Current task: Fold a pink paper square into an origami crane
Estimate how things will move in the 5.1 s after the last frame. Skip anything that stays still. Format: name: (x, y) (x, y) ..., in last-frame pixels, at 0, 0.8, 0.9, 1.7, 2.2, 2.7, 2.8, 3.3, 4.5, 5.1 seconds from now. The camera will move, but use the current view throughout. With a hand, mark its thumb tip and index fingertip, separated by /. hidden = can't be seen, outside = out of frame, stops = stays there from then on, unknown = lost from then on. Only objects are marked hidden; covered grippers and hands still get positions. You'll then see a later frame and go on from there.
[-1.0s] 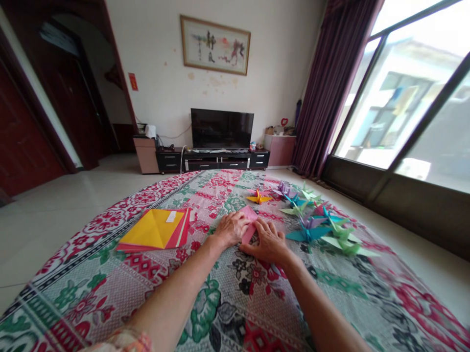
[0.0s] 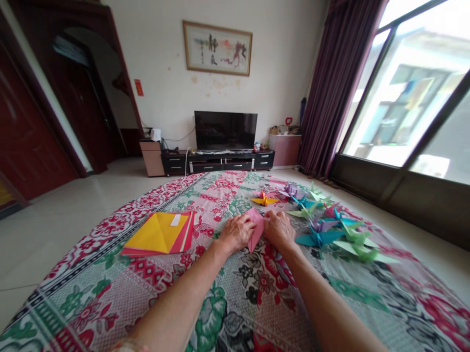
pink origami paper: (255, 228) (252, 227) (250, 227) (239, 216) (241, 222) (242, 224) (243, 222) (245, 223) (249, 225) (247, 228)
left hand: (255, 230)/(257, 227) (244, 225)/(247, 209) (243, 227)/(243, 210) (243, 226)/(245, 226) (229, 220)/(238, 218) (225, 218)/(233, 215) (221, 217)/(229, 212) (222, 222)/(236, 218) (232, 234)/(243, 238) (228, 234)/(234, 235)
right hand: (267, 219)/(265, 215) (266, 215)/(260, 213) (263, 214)/(256, 210) (255, 220)/(246, 222) (255, 219)/(248, 224) (256, 229)/(247, 222) (256, 230)/(247, 218) (260, 232)/(250, 213) (263, 227)/(259, 222) (260, 241)/(256, 221)

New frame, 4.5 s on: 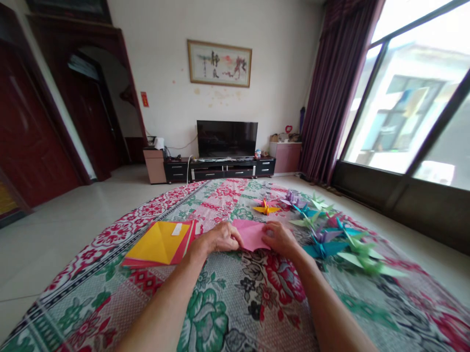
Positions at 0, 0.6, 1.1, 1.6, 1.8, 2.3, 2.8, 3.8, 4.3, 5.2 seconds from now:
pink origami paper: (250, 235) (249, 239) (248, 237) (246, 229) (244, 227) (245, 224) (247, 223) (243, 224) stops
left hand: (234, 245)/(244, 249) (230, 244)/(236, 246) (235, 235)/(233, 242) (234, 226)/(231, 230) (232, 223)/(231, 226) (233, 221)/(232, 223) (234, 219)/(234, 221) (235, 222)/(234, 226) (231, 225)/(230, 228) (231, 222)/(230, 224)
right hand: (266, 237)/(261, 232) (263, 252)/(258, 231) (259, 252)/(255, 234) (254, 242)/(251, 231) (250, 239)/(249, 234) (252, 240)/(248, 241) (249, 239)/(243, 240) (245, 237)/(240, 226) (246, 235)/(244, 229) (246, 234)/(243, 236)

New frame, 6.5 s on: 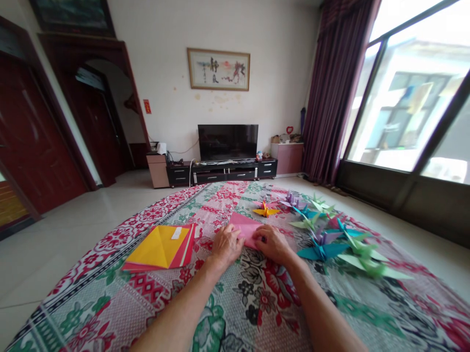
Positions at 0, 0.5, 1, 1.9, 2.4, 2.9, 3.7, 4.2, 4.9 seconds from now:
left hand: (244, 236)/(243, 233) (241, 234)/(242, 232) (241, 237)/(243, 230) (243, 240)/(241, 228) (244, 239)/(241, 228) (246, 240)/(241, 228) (250, 242)/(241, 227) (251, 242)/(241, 227) (250, 245)/(241, 227)
right hand: (258, 241)/(253, 239) (253, 246)/(243, 250) (254, 243)/(251, 239) (251, 248)/(252, 241) (250, 250)/(252, 241) (251, 251)/(251, 241) (258, 252)/(252, 246) (262, 247)/(245, 238) (252, 240)/(243, 242)

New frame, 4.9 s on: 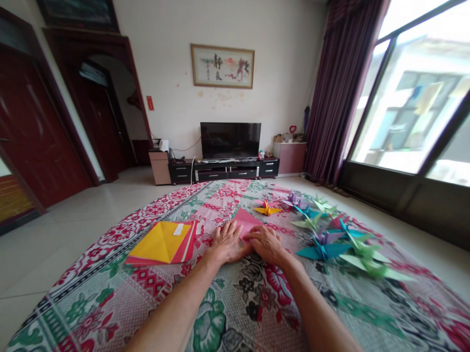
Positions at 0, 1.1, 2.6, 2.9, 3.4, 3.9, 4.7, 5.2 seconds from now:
pink origami paper: (247, 223) (245, 223) (245, 223) (246, 223) (244, 223) (251, 230) stops
left hand: (251, 243)/(242, 225) (239, 236)/(240, 223) (235, 225)/(233, 213) (233, 222)/(231, 213) (228, 215)/(228, 212) (245, 234)/(246, 235) (246, 240)/(250, 235) (247, 239)/(248, 234)
right hand: (253, 238)/(244, 239) (244, 240)/(244, 238) (244, 240)/(243, 237) (244, 240)/(243, 238) (244, 240)/(242, 237) (268, 229)/(264, 223) (277, 239)/(261, 229) (270, 235)/(262, 235)

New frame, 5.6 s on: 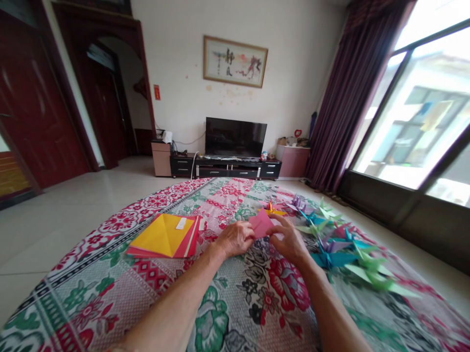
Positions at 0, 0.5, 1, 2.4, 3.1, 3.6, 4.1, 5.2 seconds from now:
pink origami paper: (261, 225) (260, 231) (260, 231) (262, 231) (262, 230) (255, 233) stops
left hand: (253, 241)/(255, 242) (245, 241)/(250, 244) (251, 235)/(252, 233) (256, 238)/(259, 240) (255, 238)/(259, 240) (247, 233)/(256, 233) (237, 239)/(246, 240) (232, 242)/(237, 244)
right hand: (274, 237)/(266, 236) (270, 241)/(264, 240) (268, 234)/(266, 236) (268, 235)/(267, 230) (268, 234)/(264, 229) (264, 235)/(256, 232) (255, 235)/(256, 235) (249, 236)/(257, 234)

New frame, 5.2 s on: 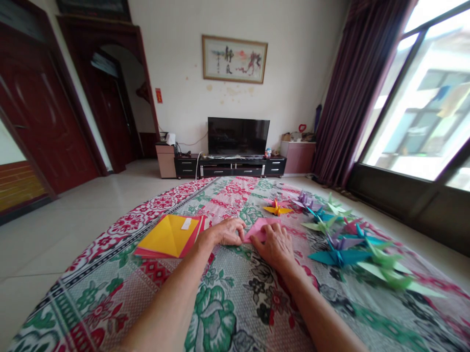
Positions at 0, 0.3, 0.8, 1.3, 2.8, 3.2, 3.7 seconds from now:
pink origami paper: (258, 230) (259, 230) (258, 229) (258, 229) (262, 230) (262, 226) (256, 219)
left hand: (237, 241)/(243, 243) (231, 236)/(243, 242) (229, 236)/(242, 242) (229, 235)/(241, 239) (249, 238)/(251, 232) (251, 232)/(254, 221) (240, 220)/(244, 214)
right hand: (254, 235)/(263, 232) (252, 235)/(262, 232) (249, 235)/(261, 231) (243, 234)/(261, 231) (280, 231)/(279, 233) (277, 228)/(272, 228) (269, 229)/(265, 229)

